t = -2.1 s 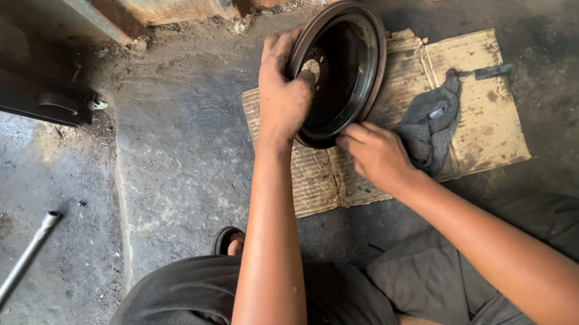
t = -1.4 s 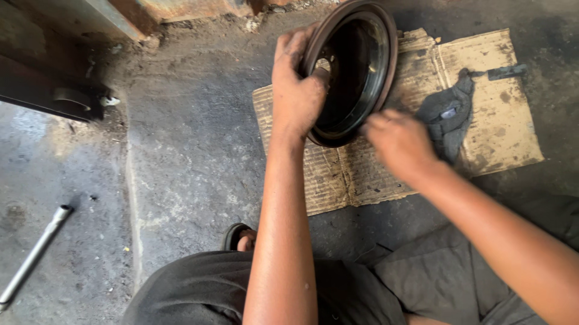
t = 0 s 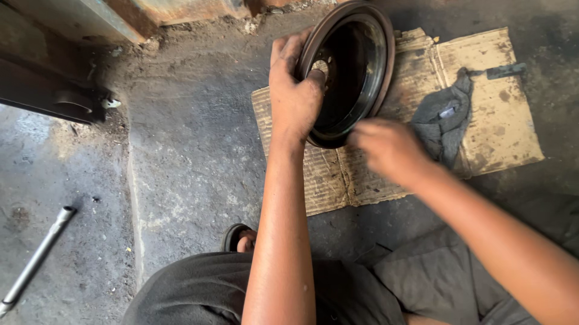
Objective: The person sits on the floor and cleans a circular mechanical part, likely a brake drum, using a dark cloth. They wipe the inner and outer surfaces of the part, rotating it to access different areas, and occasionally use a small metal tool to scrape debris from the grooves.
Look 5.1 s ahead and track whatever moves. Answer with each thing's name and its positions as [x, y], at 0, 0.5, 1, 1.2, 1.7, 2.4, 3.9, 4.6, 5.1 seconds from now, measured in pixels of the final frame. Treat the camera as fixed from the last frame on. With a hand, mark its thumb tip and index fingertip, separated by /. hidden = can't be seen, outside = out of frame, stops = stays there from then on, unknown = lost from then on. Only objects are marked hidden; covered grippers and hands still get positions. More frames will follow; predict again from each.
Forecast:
dark round brake drum: [346, 74] [349, 75] [345, 77] [347, 75] [349, 74] [347, 74] [348, 77] [361, 73] [360, 79]
left hand: [315, 77]/[315, 28] [317, 80]/[320, 28] [315, 78]/[316, 31] [317, 79]/[315, 30] [319, 78]/[321, 27] [317, 78]/[318, 28] [320, 76]/[321, 28] [329, 83]/[336, 31] [331, 89]/[332, 31]
right hand: [369, 145]/[357, 139] [363, 151]/[344, 143] [351, 154]/[339, 146] [380, 129]/[367, 118] [370, 139]/[356, 135] [393, 109]/[373, 108] [377, 149]/[374, 141] [356, 160]/[346, 148] [372, 135]/[359, 127]

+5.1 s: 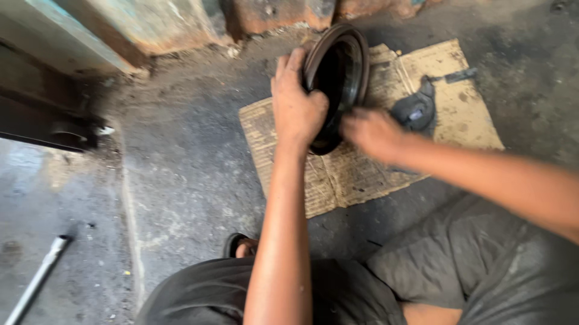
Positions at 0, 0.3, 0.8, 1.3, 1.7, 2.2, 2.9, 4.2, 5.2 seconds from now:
dark round brake drum: [337, 88] [331, 90] [330, 93] [307, 91] [306, 98] [305, 96] [331, 88] [317, 79] [316, 112]
small brown sandpaper piece: hidden hidden hidden [388, 123] [385, 117] [383, 120] [383, 121] [344, 182] [344, 182]
left hand: [312, 98]/[308, 48] [298, 101]/[298, 58] [301, 97]/[303, 56] [274, 92]/[273, 68] [272, 92]/[258, 81] [270, 100]/[261, 60] [299, 94]/[306, 60] [285, 98]/[270, 45] [297, 81]/[282, 47]
right hand: [354, 140]/[342, 133] [337, 163]/[326, 152] [316, 180]/[308, 167] [393, 119]/[393, 113] [403, 106]/[400, 107] [400, 108]/[396, 110] [388, 115]/[389, 112] [484, 52]/[491, 41] [354, 85]/[357, 75]

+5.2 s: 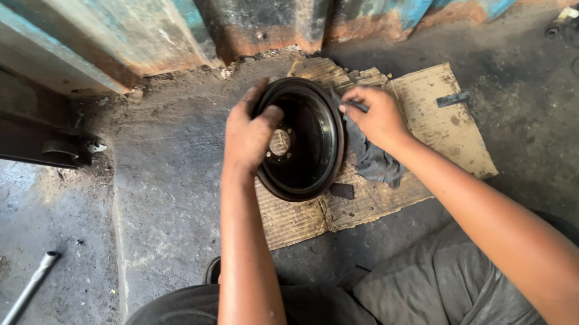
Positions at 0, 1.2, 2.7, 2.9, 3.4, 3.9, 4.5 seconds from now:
dark round brake drum: [298, 139] [307, 136] [308, 148] stops
dark grey cloth rag: [371, 153] [363, 166] [351, 211] [353, 202] [355, 194] stops
left hand: [277, 109]/[265, 75] [289, 121]/[288, 71] [290, 129]/[296, 83] [292, 126]/[296, 83] [294, 126]/[297, 80] stops
right hand: [342, 109]/[346, 99] [351, 126]/[341, 115] [337, 172]/[343, 162] [343, 159]/[346, 149] [347, 140]/[349, 130] [350, 127]/[349, 121] [350, 140]/[344, 127]

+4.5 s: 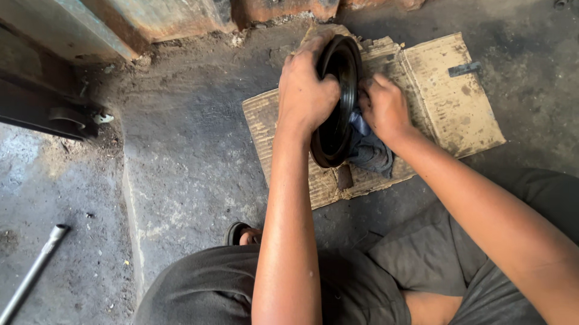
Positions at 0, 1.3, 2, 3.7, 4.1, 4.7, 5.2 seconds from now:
dark round brake drum: [336, 101] [343, 104] [334, 101] [326, 102] [322, 104] [325, 107] [323, 108]
dark grey cloth rag: [369, 150] [338, 179] [374, 145] [511, 133] [514, 100] [517, 61] [517, 61]
small brown sandpaper piece: [345, 177] [345, 177] [345, 177] [345, 177] [345, 177] [345, 177] [357, 154]
left hand: [323, 81]/[326, 32] [326, 95]/[332, 46] [317, 80]/[316, 41] [292, 92]/[296, 41] [295, 92]/[281, 32] [305, 79]/[289, 37] [306, 93]/[308, 57]
right hand: [367, 99]/[361, 86] [345, 134]/[349, 125] [357, 70]/[359, 62] [551, 67]/[537, 55] unknown

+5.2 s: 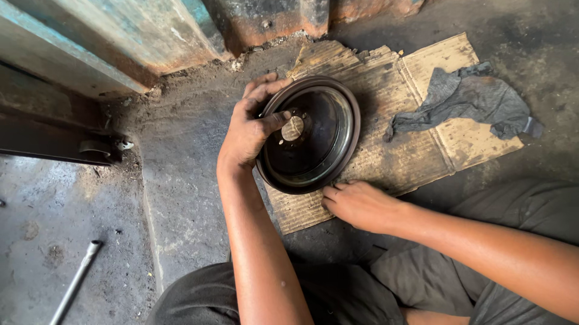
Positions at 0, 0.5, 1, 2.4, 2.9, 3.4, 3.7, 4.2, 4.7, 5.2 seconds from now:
dark round brake drum: [308, 135] [296, 144] [313, 132] [332, 133] [324, 120] [323, 121] [322, 126] [325, 121] stops
small brown sandpaper piece: [347, 180] [361, 156] [375, 135] [376, 114] [417, 86] [379, 111] [367, 99] [375, 123] [370, 114] [371, 129]
left hand: [289, 120]/[289, 85] [287, 113]/[266, 115] [283, 103]/[264, 72] [284, 90]/[301, 105] [268, 83]/[284, 94] [279, 83]/[286, 90] [283, 87]/[289, 93] [288, 82]/[283, 88] [292, 85]/[288, 87] [299, 91]/[294, 87]
right hand: [339, 209]/[333, 202] [357, 143]/[357, 151] [376, 120]/[369, 126] [386, 101]/[376, 113] [423, 66]/[417, 73] [379, 112]/[385, 96] [368, 102]/[375, 86] [376, 124]/[381, 112] [372, 123]/[375, 115] [372, 132]/[374, 127]

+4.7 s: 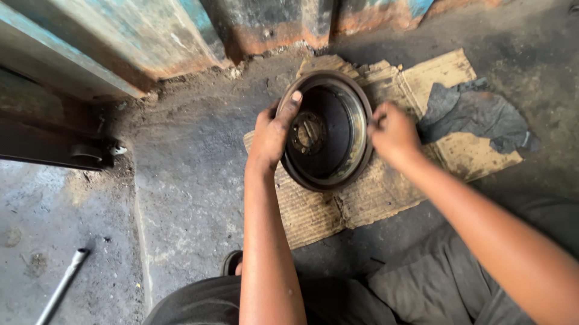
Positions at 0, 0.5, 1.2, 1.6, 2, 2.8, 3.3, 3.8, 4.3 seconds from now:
dark round brake drum: [326, 131] [326, 128] [327, 148] [331, 148] [324, 140] [323, 138] [320, 134] [321, 136] [324, 143]
small brown sandpaper piece: [373, 125] [374, 140] [373, 119] [373, 114] hidden hidden hidden hidden hidden
left hand: [296, 94]/[290, 96] [303, 100]/[297, 96] [286, 91]/[293, 104] [315, 108]/[304, 97] [319, 108]/[288, 92] [313, 106]/[286, 100] [310, 101]/[285, 97] [308, 98]/[286, 97] [309, 105]/[287, 105]
right hand: [372, 132]/[375, 125] [372, 142]/[374, 137] [373, 122]/[376, 116] [372, 114]/[378, 119] [368, 128]/[372, 138] [356, 136]/[370, 151] [353, 148]/[366, 156] [350, 160]/[361, 172] [355, 155]/[369, 168]

